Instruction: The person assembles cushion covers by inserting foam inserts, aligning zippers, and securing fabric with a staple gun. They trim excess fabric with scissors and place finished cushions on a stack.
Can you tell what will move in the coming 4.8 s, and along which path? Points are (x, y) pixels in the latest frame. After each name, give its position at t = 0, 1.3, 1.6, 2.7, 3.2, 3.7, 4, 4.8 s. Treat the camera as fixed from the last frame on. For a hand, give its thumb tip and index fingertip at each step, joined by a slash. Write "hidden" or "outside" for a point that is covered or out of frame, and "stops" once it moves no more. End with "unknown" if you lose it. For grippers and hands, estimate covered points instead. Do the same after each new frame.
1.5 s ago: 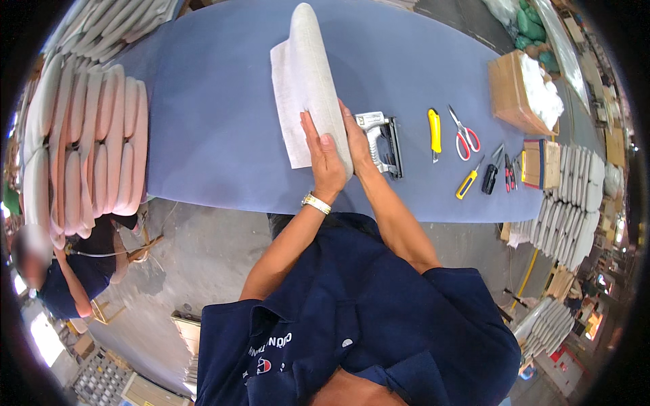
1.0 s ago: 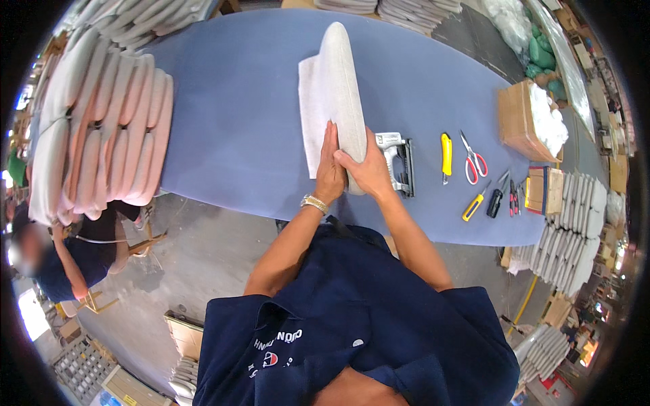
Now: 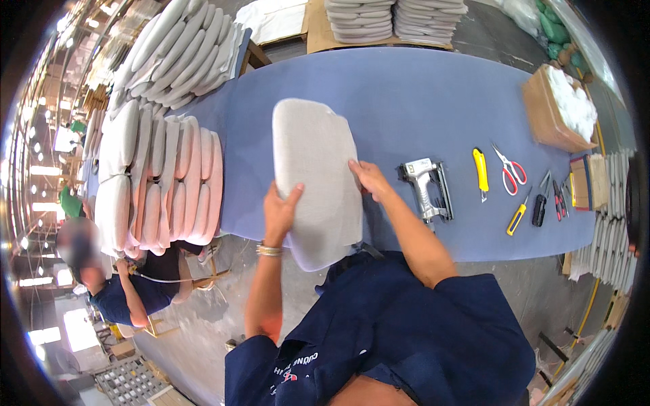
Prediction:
light gray fabric-covered cushion: (317, 181) (341, 182) (332, 179) (340, 170) (315, 189) (364, 181) (364, 177) (345, 171)
left hand: (302, 187)/(287, 177) (326, 119)/(296, 109) (340, 204)/(303, 183) (344, 175)/(304, 153) (304, 244)/(295, 243) (316, 219)/(330, 212) (323, 234)/(315, 221) (304, 233)/(292, 212)
right hand: (351, 161)/(354, 167) (347, 127)/(355, 139) (343, 126)/(351, 139) (360, 169)/(361, 173) (345, 188)/(348, 196) (323, 167)/(335, 179) (315, 168)/(326, 178) (309, 235)/(314, 231)

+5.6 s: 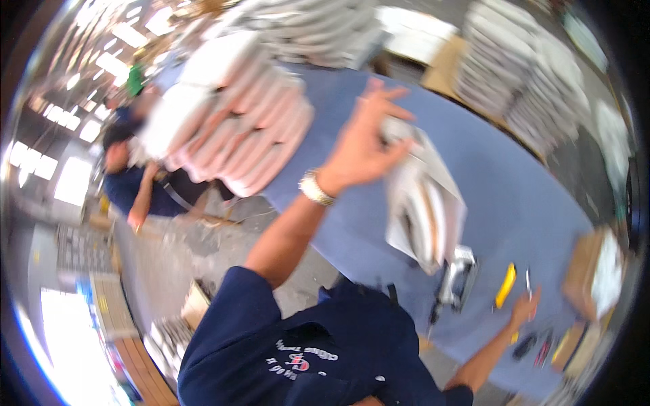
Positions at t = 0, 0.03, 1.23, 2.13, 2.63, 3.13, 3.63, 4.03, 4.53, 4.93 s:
light gray fabric-covered cushion: (421, 198) (416, 193) (406, 213) (392, 211) (353, 207) (345, 211) (356, 211) (353, 208) (344, 203) (340, 220)
red and white handled scissors: (530, 296) (530, 296) (450, 187) (418, 181) (388, 271) (362, 259) (378, 266) (383, 267) (350, 260) (359, 268)
left hand: (391, 147)/(392, 117) (395, 151)/(394, 116) (407, 260)/(394, 213) (376, 234)/(390, 213) (329, 198)/(335, 179) (318, 209)/(323, 200) (338, 183)/(350, 157) (347, 210)/(350, 170) (313, 185)/(325, 165) (317, 216)/(329, 185)
right hand: (521, 280)/(530, 278) (522, 278)/(532, 276) (438, 197)/(452, 167) (408, 186)/(416, 161) (363, 285)/(376, 248) (348, 273)/(359, 246) (368, 278)/(364, 255) (372, 281)/(366, 249) (335, 269)/(343, 245) (355, 280)/(347, 260)

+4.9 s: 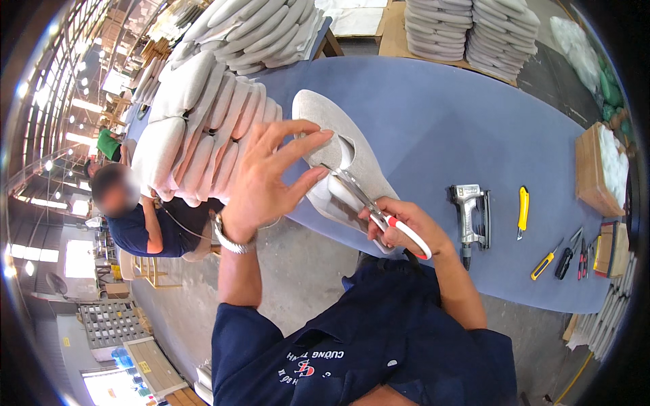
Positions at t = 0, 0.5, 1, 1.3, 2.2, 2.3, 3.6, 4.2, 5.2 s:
light gray fabric-covered cushion: (345, 167) (352, 164) (340, 176) (339, 181) (343, 186) (344, 187) (352, 190) (352, 193) (346, 195)
left hand: (322, 171)/(326, 134) (320, 165)/(310, 116) (313, 187)/(300, 148) (310, 194)/(297, 156) (315, 200)/(301, 161) (318, 201)/(304, 163) (323, 207)/(313, 164) (325, 210)/(314, 167) (320, 217)/(315, 176)
right hand: (377, 230)/(363, 216) (368, 231)/(369, 198) (357, 235)/(365, 200) (351, 239)/(360, 202) (356, 236)/(361, 202) (357, 237)/(361, 201) (361, 238)/(368, 207) (364, 241)/(372, 205) (372, 249)/(370, 217)

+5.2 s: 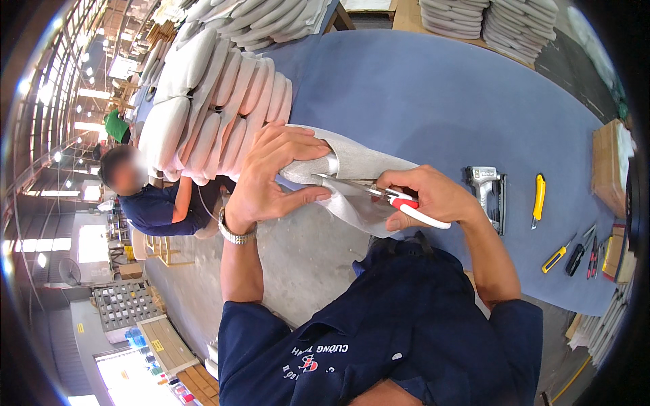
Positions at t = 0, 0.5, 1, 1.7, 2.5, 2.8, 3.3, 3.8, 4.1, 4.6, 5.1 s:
light gray fabric-covered cushion: (355, 175) (354, 175) (352, 176) (346, 176) (339, 180) (336, 181) (364, 146) (359, 141) (353, 143) (369, 145) (373, 148)
red and white handled scissors: (390, 196) (389, 191) (388, 188) (395, 187) (388, 199) (381, 194) (411, 168) (419, 171) (401, 166) (382, 105) (389, 100)
left hand: (327, 197)/(322, 154) (322, 186)/(313, 147) (321, 190)/(310, 145) (303, 186)/(309, 142) (300, 168)/(303, 166) (300, 156)/(302, 160) (327, 91)/(324, 88) (347, 136)/(329, 89) (340, 134)/(313, 106) (360, 138)/(344, 141) (364, 141)/(349, 128)
right hand: (382, 233)/(381, 198) (382, 228)/(382, 187) (383, 226)/(372, 187) (391, 221)/(371, 196) (387, 233)/(378, 199) (380, 226)/(372, 194) (406, 190)/(395, 175) (405, 194)/(401, 168) (386, 191)/(393, 162) (370, 120)/(380, 82) (368, 117)/(368, 89)

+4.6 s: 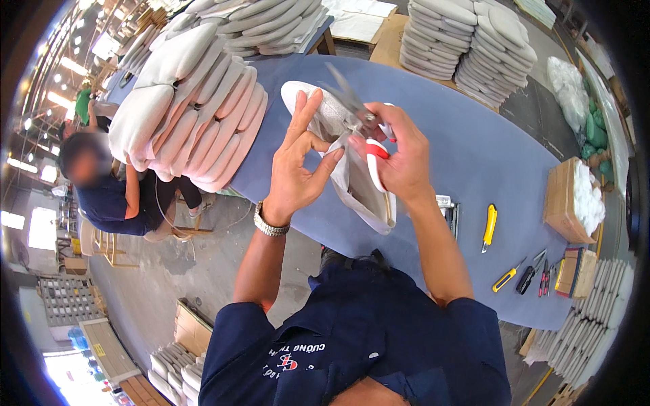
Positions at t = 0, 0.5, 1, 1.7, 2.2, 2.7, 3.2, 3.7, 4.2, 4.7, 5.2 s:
red and white handled scissors: (366, 127) (385, 125) (370, 137) (360, 169) (356, 173) (358, 171) (367, 172) (366, 183) (364, 185) (365, 190) (360, 192)
left hand: (339, 153)/(325, 154) (343, 156)/(333, 142) (315, 148)/(325, 135) (322, 139)/(332, 126) (319, 142)/(326, 128) (328, 146)/(333, 134) (331, 144)/(331, 140) (333, 156)/(334, 145) (326, 157)/(325, 150) stops
right hand: (352, 138)/(369, 106) (352, 135)/(357, 111) (346, 151)/(353, 135) (367, 164)/(382, 171) (361, 167)/(371, 173) (359, 169)/(364, 172) (360, 175)/(369, 177) (362, 189)/(372, 184) (351, 187)/(364, 187) (349, 193)/(360, 192) (353, 196)/(364, 194)

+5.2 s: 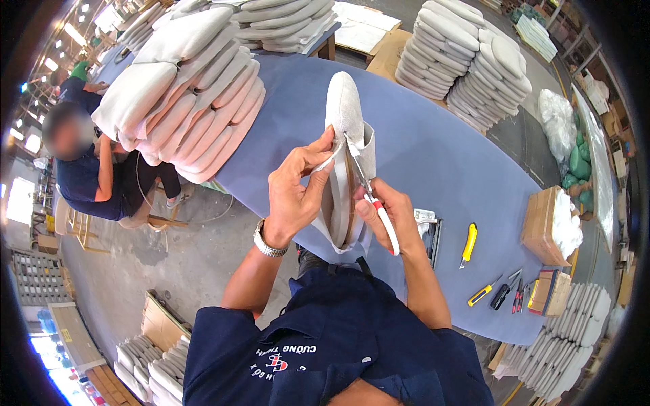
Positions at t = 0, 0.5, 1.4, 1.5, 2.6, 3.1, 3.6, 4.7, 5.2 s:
light gray fabric-covered cushion: (345, 162) (341, 164) (307, 188) (307, 189) (300, 222) (366, 183) (371, 191) (357, 186) (349, 194)
red and white handled scissors: (373, 199) (366, 201) (456, 241) (456, 240) (447, 242) stops
left hand: (327, 162)/(328, 156) (315, 159)/(318, 154) (229, 130)/(256, 140) (224, 136)/(251, 146) (205, 227)/(228, 222) (282, 211)/(298, 212) (293, 211)/(303, 212) (314, 230)/(306, 210) (317, 236)/(313, 211)
right hand: (354, 202)/(361, 202) (346, 211)/(353, 203) (448, 240)/(457, 234) (449, 238)/(457, 232) (381, 188)/(369, 192) (430, 141)/(432, 137) (376, 196)/(376, 182) (316, 217)/(325, 215) (324, 218)/(332, 222)

